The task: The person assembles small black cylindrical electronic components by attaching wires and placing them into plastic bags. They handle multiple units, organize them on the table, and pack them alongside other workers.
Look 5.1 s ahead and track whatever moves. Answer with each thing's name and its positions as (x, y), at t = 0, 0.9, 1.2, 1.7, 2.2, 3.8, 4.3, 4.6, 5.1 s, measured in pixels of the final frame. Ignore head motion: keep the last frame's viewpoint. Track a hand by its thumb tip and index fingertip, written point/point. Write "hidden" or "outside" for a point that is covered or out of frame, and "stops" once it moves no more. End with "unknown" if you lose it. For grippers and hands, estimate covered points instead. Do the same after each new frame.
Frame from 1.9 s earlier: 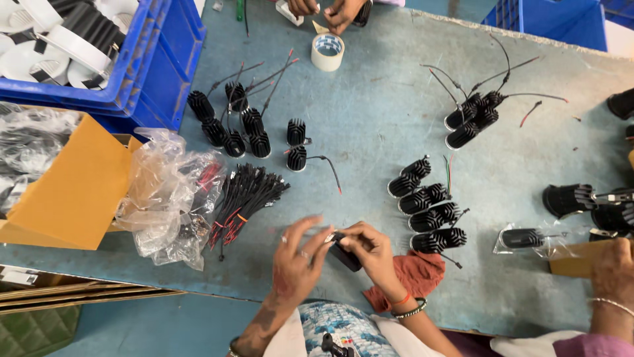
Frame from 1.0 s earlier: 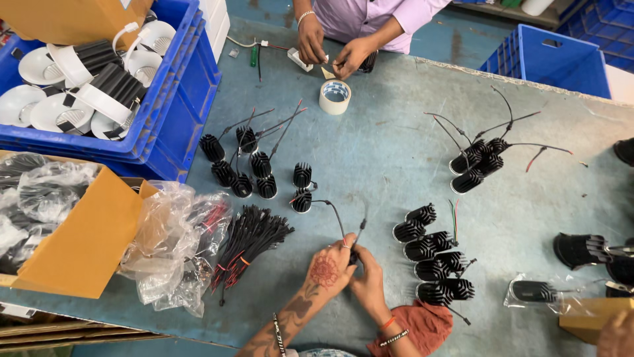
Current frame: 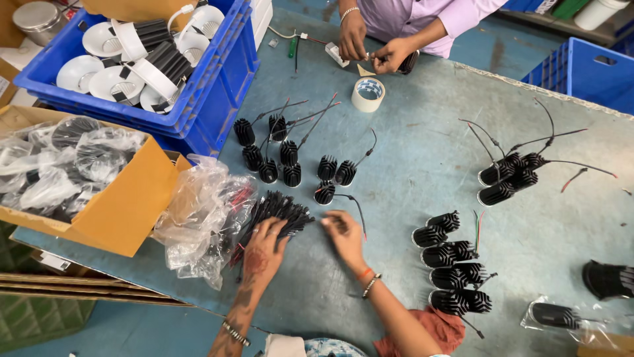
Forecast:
black finned cylindrical light unit: (448, 278) (448, 278) (448, 278) (449, 286) (397, 293) hidden (365, 293) stops
black connector cable with red tip: hidden (353, 278) (354, 304) (342, 294) (343, 293) hidden hidden hidden hidden
bundle of black cables with orange band: (282, 220) (285, 244) stops
left hand: (287, 238)/(284, 220) (334, 284)/(339, 273) (353, 305)/(360, 293) (345, 296)/(349, 284) (348, 297)/(355, 286) unknown
right hand: (324, 222)/(328, 215) (373, 284)/(375, 278) (364, 304)/(366, 297) (455, 286)/(460, 279) (415, 294)/(416, 283) outside (421, 343)/(441, 341) (393, 311)/(402, 310) (387, 280)/(390, 290)

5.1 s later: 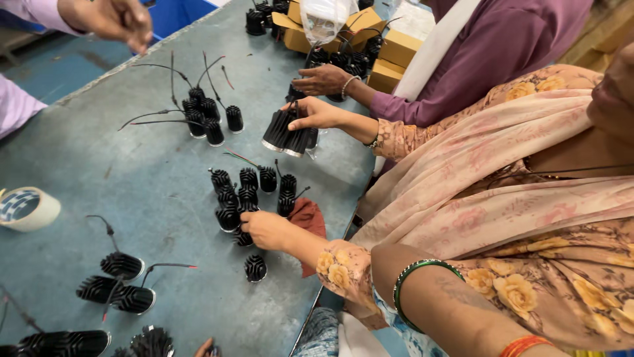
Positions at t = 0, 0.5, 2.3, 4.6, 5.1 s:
black finned cylindrical light unit: hidden hidden (209, 250) hidden (200, 233)
right hand: (258, 235)/(267, 235) (271, 231)/(278, 228) (241, 185)/(232, 184) unknown

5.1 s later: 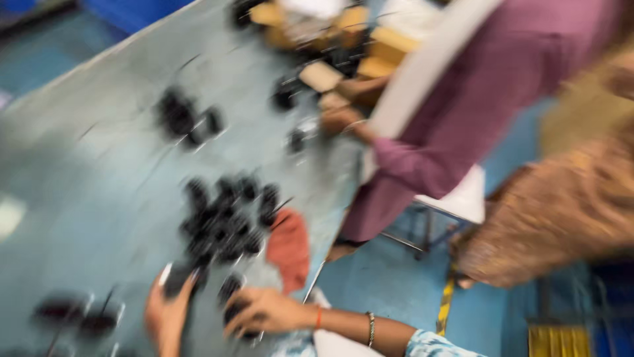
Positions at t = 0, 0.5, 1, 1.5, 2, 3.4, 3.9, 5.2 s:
black finned cylindrical light unit: (243, 317) (249, 337) (250, 353) (250, 353) outside outside outside (29, 332)
black finned cylindrical light unit: (178, 281) (202, 280) (210, 276) stops
left hand: (193, 281)/(169, 273) (210, 286)/(176, 282) (195, 341)/(181, 316) outside outside outside outside outside
right hand: (244, 337)/(230, 335) (253, 345)/(238, 340) outside/(235, 352) outside outside outside outside (16, 346)/outside

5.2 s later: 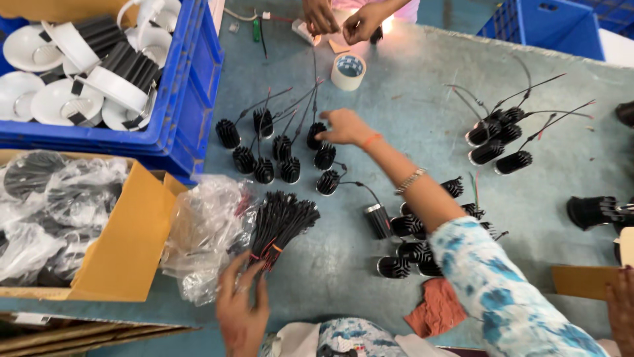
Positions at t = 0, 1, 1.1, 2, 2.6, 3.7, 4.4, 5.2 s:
black finned cylindrical light unit: (392, 267) (392, 267) (392, 267) (392, 267) (398, 273) (391, 293) (388, 297) (442, 246)
black connector cable with red tip: (315, 79) (325, 91) (325, 91) (325, 91) (325, 91) hidden hidden hidden
black connector cable with red tip: hidden (354, 233) (364, 242) (381, 298) (372, 290) (371, 288) (377, 296) (384, 167)
bundle of black cables with orange band: (287, 230) (302, 228) (306, 231) (314, 240) stops
left hand: (262, 280)/(260, 266) (311, 242)/(306, 222) (314, 248)/(309, 226) (381, 302)/(390, 294) (380, 294)/(384, 284) (372, 292)/(378, 287) (376, 300)/(381, 295) (345, 275)/(343, 261)
right hand: (319, 139)/(321, 117) (376, 243)/(377, 237) (394, 256)/(395, 248) (418, 297)/(418, 291) (408, 293)/(403, 277) (393, 300)/(392, 290) (390, 303)/(389, 295) (446, 260)/(466, 235)

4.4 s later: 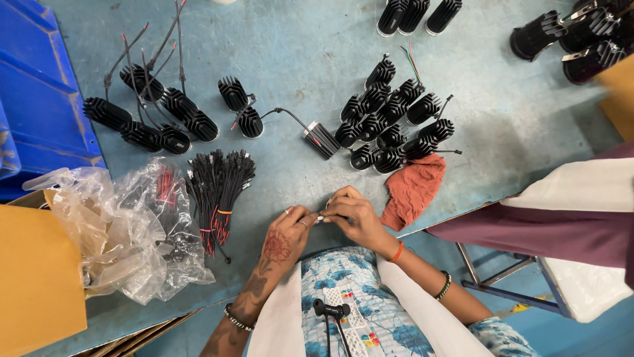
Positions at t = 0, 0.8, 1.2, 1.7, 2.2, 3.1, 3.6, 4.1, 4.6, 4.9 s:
black finned cylindrical light unit: (335, 211) (342, 145) (274, 86) (265, 101) stops
black finned cylindrical light unit: (321, 140) (321, 140) (321, 140) (316, 151) (299, 194) (298, 198) (298, 198) (298, 198) (323, 225) (317, 234)
black connector cable with red tip: (312, 219) (272, 82) (252, 13) (245, 33) stops
black connector cable with red tip: hidden hidden hidden hidden hidden (331, 176) (295, 219) (287, 222) (294, 221) (294, 221)
bundle of black cables with orange band: (231, 193) (231, 193) (220, 192) (227, 180) (234, 182) (242, 202) (235, 208) stops
left hand: (313, 223)/(317, 215) (248, 220)/(227, 210) (218, 215)/(214, 204) (246, 175)/(241, 166) (257, 186)/(254, 178) (267, 209)/(264, 190) (296, 218)/(296, 205) (297, 223)/(296, 212) (304, 221)/(305, 211) (303, 223)/(305, 212)
right hand: (328, 220)/(324, 213) (352, 159)/(362, 124) (275, 90)/(289, 68) (303, 145)/(307, 114) (287, 195)/(298, 170) (350, 182)/(350, 176) (336, 225)/(326, 215) (324, 209)/(318, 201) (324, 206)/(322, 199) (322, 217)/(315, 212)

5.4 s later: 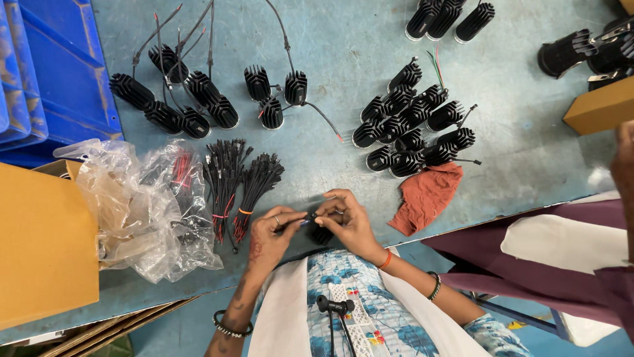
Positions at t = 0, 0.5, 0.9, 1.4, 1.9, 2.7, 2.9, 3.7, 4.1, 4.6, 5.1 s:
black finned cylindrical light unit: (320, 229) (324, 232) (325, 233) (325, 236) (308, 228) (353, 133) (337, 59) (295, 92) stops
black connector cable with red tip: (294, 222) (294, 226) (295, 227) (301, 230) (300, 215) (373, 49) outside (337, 38) stops
black connector cable with red tip: hidden hidden hidden hidden hidden hidden hidden hidden hidden (271, 185) (344, 197)
left hand: (300, 223)/(305, 212) (295, 228)/(302, 222) (294, 229)/(301, 222) (301, 229)/(307, 223) (301, 217)/(303, 212) (290, 202)/(295, 193) (253, 193)/(251, 181) (250, 204)/(239, 183) (257, 198)/(243, 174) (264, 201)/(248, 173) (299, 217)/(287, 182)
right hand: (321, 220)/(326, 197) (317, 228)/(319, 215) (315, 230)/(319, 218) (318, 228)/(327, 222) (329, 240)/(313, 218) (337, 155)/(358, 109) (323, 77)/(348, 43) (323, 122)/(325, 106) (303, 183)/(299, 172) (274, 187)/(276, 179) (358, 200)/(360, 192)

